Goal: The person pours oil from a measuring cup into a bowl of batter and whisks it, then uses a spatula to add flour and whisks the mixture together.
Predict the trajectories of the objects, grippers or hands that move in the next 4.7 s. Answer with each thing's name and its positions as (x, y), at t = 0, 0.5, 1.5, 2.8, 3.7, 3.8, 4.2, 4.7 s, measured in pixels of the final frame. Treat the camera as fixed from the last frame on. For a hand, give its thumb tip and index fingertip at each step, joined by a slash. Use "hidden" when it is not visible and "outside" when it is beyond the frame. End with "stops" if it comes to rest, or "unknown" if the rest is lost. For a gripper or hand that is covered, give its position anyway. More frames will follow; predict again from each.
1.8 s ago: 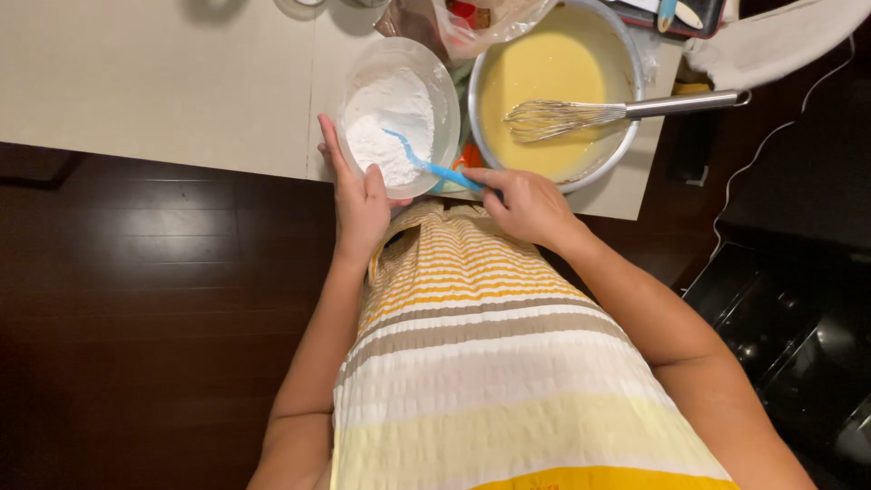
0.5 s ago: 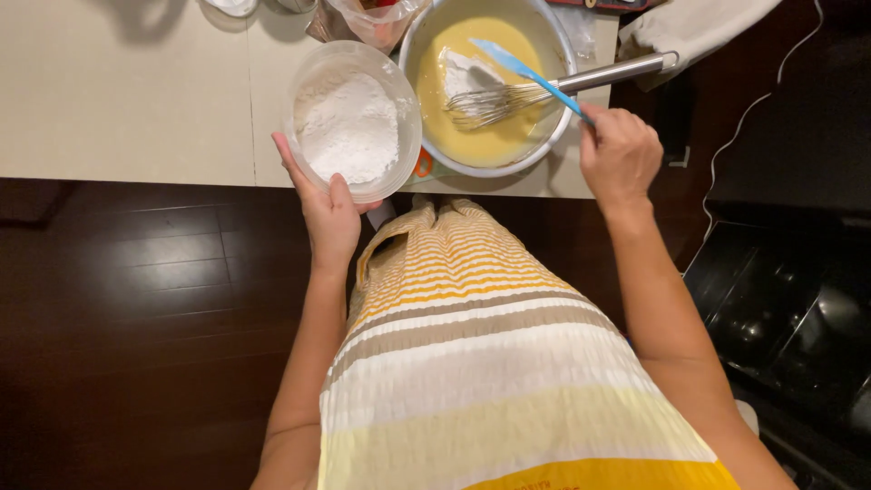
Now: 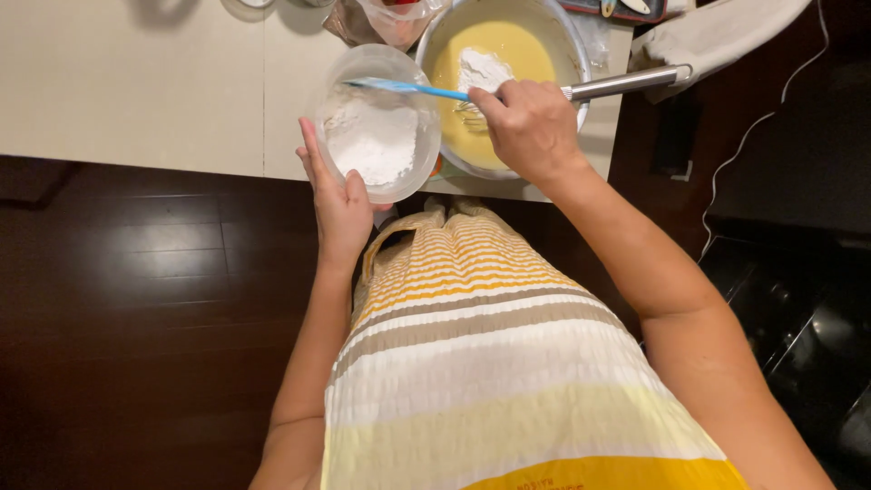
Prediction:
translucent plastic flour bowl: (374, 124) (385, 116) (355, 118) (260, 102) stops
blue silicone spatula: (422, 90) (445, 157) (550, 90) (317, 95) stops
metal whisk: (574, 93) (574, 93) (574, 93) (620, 113) (635, 115) (638, 110) (603, 86) (579, 142)
left hand: (352, 174)/(300, 119) (364, 162)/(312, 113) (341, 173)/(279, 126) (316, 177)/(300, 157) (424, 164)/(409, 134) (423, 160)/(411, 131) stops
right hand: (487, 107)/(474, 96) (489, 175)/(483, 165) (596, 136)/(598, 118) (645, 106)/(634, 113) (605, 104)/(605, 99) (618, 91)/(613, 93) (641, 47)/(607, 71) (574, 112)/(567, 133)

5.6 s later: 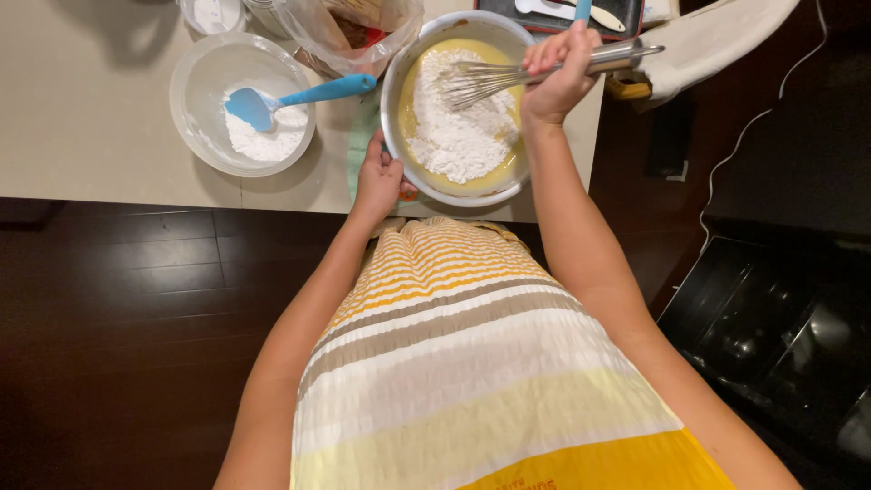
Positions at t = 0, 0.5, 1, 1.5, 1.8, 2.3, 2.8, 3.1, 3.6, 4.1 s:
metal whisk: (542, 69) (523, 138) (590, 127) (568, 69) (574, 85) (551, 89) (580, 72) (582, 76) (555, 91) (549, 39)
right hand: (586, 27)/(568, 55) (535, 111)/(535, 129) (612, 95)/(611, 115) (615, 26)/(594, 55) (631, 29)/(612, 64) (586, 43)/(575, 76) (643, 26)/(622, 55) (634, 27)/(614, 58) (601, 41)/(589, 72) outside/(576, 24)

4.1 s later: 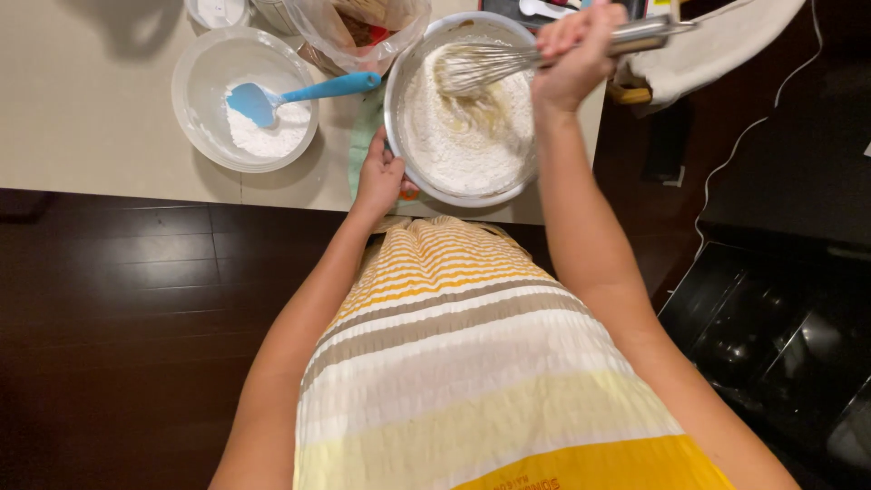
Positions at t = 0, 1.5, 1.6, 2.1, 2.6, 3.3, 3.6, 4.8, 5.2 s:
metal whisk: (558, 50) (518, 36) (506, 44) (523, 144) (585, 119) (503, 30) (467, 115) (562, 86) (563, 93)
right hand: (603, 4)/(586, 37) outside/(536, 24) (520, 3)/(512, 41) (519, 134)/(534, 150) (601, 83)/(603, 104) outside/(508, 14) (459, 93)/(471, 111) (616, 48)/(592, 75) (607, 50)/(591, 78)

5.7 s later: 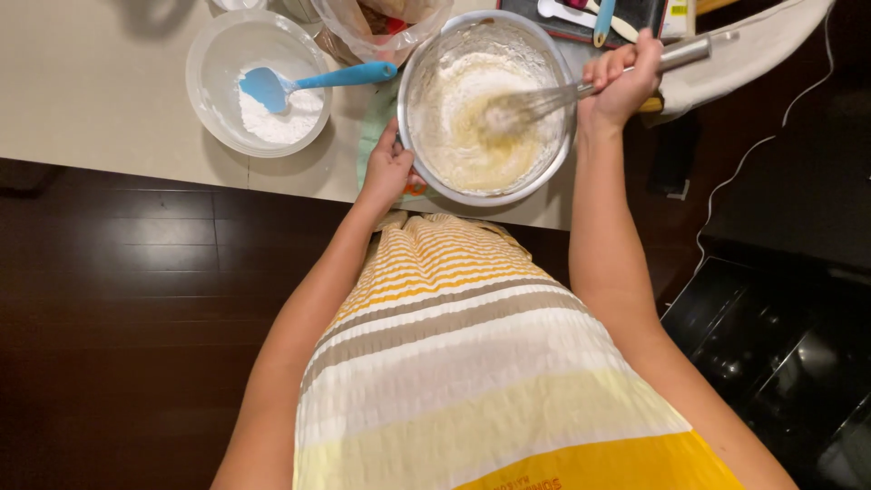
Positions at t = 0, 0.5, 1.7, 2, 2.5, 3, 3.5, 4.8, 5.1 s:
metal whisk: (599, 83) (572, 106) (576, 34) (491, 39) (552, 164) (612, 59) (502, 45) (604, 101) (596, 70)
right hand: (655, 33)/(632, 69) (612, 67)/(603, 89) outside (478, 2)/(484, 38) (548, 152)/(561, 170) (642, 13)/(639, 40) (499, 1)/(495, 40) (659, 54)/(636, 87) (647, 25)/(623, 56)

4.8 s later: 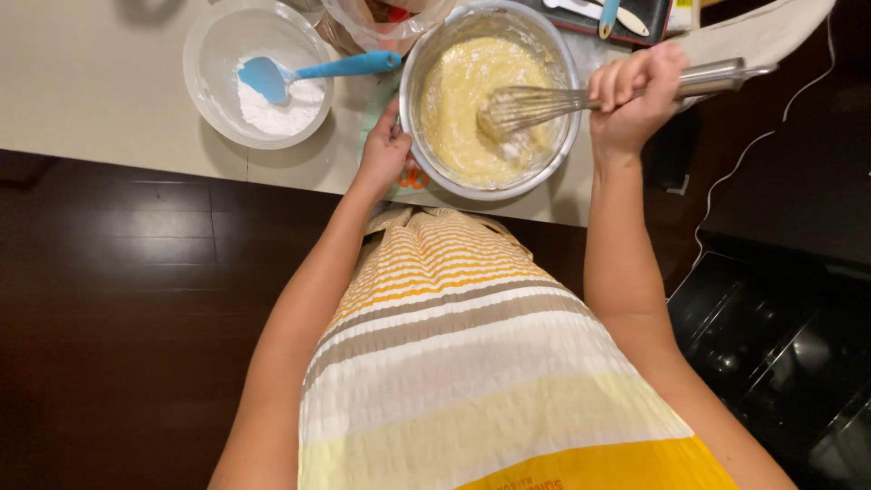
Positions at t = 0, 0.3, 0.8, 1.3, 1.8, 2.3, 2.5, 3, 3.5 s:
metal whisk: (612, 95) (605, 63) (546, 159) (602, 42) (596, 97) (586, 81) (616, 71) (569, 87) (615, 73)
right hand: (671, 48)/(646, 81) (659, 17)/(632, 49) (558, 138)/(559, 154) outside/(625, 20) (630, 53)/(617, 80) (652, 35)/(624, 71) (665, 17)/(639, 58) (612, 38)/(598, 67) (669, 24)/(638, 62)

